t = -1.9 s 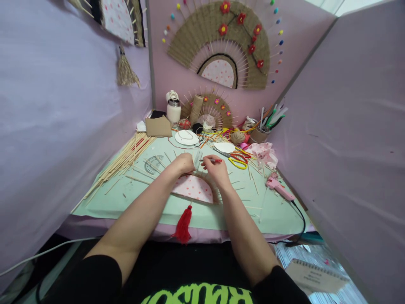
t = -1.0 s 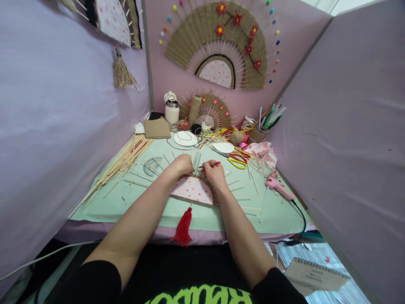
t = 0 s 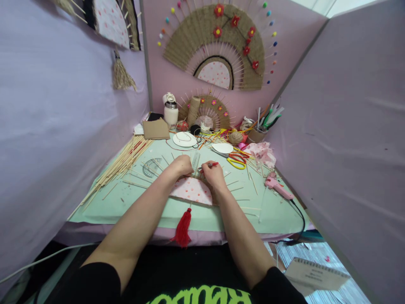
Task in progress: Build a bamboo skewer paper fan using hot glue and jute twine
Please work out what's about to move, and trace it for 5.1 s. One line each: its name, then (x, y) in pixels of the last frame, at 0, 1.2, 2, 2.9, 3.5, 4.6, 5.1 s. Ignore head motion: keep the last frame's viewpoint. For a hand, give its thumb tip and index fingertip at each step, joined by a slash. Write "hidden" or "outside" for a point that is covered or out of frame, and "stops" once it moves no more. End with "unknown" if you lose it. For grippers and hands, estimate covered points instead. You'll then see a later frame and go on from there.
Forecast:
red pen: (209, 166) (201, 197) (200, 204) (201, 202) (211, 161) (213, 165) (214, 165)
left hand: (189, 173)/(189, 175) (188, 164)/(188, 166) (193, 173)/(193, 174) (191, 174)/(191, 176) stops
right hand: (204, 165)/(200, 169) (189, 209)/(191, 187) (191, 209)/(191, 191) (192, 206)/(192, 189) (202, 162)/(201, 166) (207, 164)/(202, 168) (207, 164)/(202, 167)

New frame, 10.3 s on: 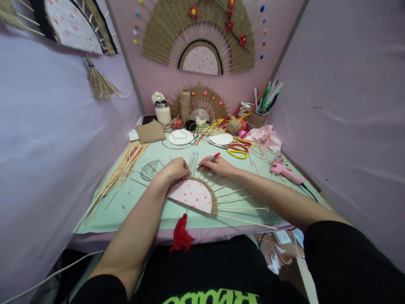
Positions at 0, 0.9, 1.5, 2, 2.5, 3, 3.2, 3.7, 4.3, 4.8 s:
red pen: (209, 160) (209, 160) (202, 190) (203, 188) (206, 190) (206, 188) (211, 173) (208, 161) stops
right hand: (201, 162)/(198, 166) (202, 161)/(198, 165) (196, 205)/(187, 190) (193, 203)/(190, 184) (197, 201)/(192, 187) (198, 197)/(194, 185) (203, 172)/(198, 170) (201, 161)/(199, 165) stops

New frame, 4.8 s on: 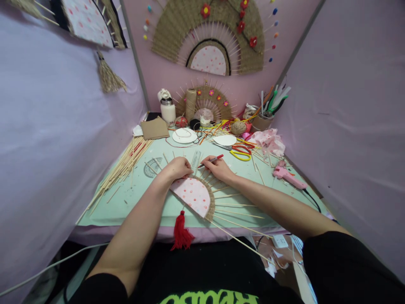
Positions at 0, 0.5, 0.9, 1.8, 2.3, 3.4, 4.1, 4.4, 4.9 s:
red pen: (212, 161) (212, 161) (212, 160) (212, 160) (215, 158) (202, 198) (205, 160) stops
right hand: (204, 161)/(202, 166) (204, 161)/(202, 165) (204, 161)/(203, 166) (203, 161)/(202, 166) (206, 159)/(201, 161) (192, 210)/(187, 193) (197, 160)/(195, 164) (198, 160)/(199, 165) (198, 161)/(199, 165)

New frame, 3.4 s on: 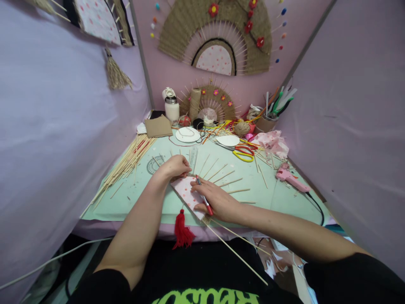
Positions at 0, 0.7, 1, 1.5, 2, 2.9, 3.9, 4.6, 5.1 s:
red pen: (204, 198) (208, 159) (208, 159) (208, 159) (209, 160) (208, 159) (203, 196) (199, 199) (201, 195)
right hand: (195, 208)/(190, 192) (200, 159)/(198, 163) (201, 159)/(202, 164) (201, 160)/(202, 164) (201, 160)/(202, 165) (201, 160)/(202, 164) (194, 216)/(188, 196) (188, 210)/(185, 193) (190, 203)/(187, 187)

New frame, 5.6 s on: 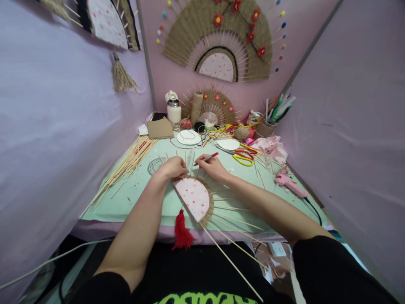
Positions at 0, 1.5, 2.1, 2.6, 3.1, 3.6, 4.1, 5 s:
red pen: (207, 159) (206, 160) (206, 160) (210, 168) (200, 199) stops
right hand: (198, 160)/(196, 164) (197, 162)/(196, 166) (197, 162)/(196, 165) (199, 167)/(194, 166) (189, 219)/(185, 189) (188, 215)/(188, 187) (190, 211)/(190, 189) (190, 208)/(190, 188)

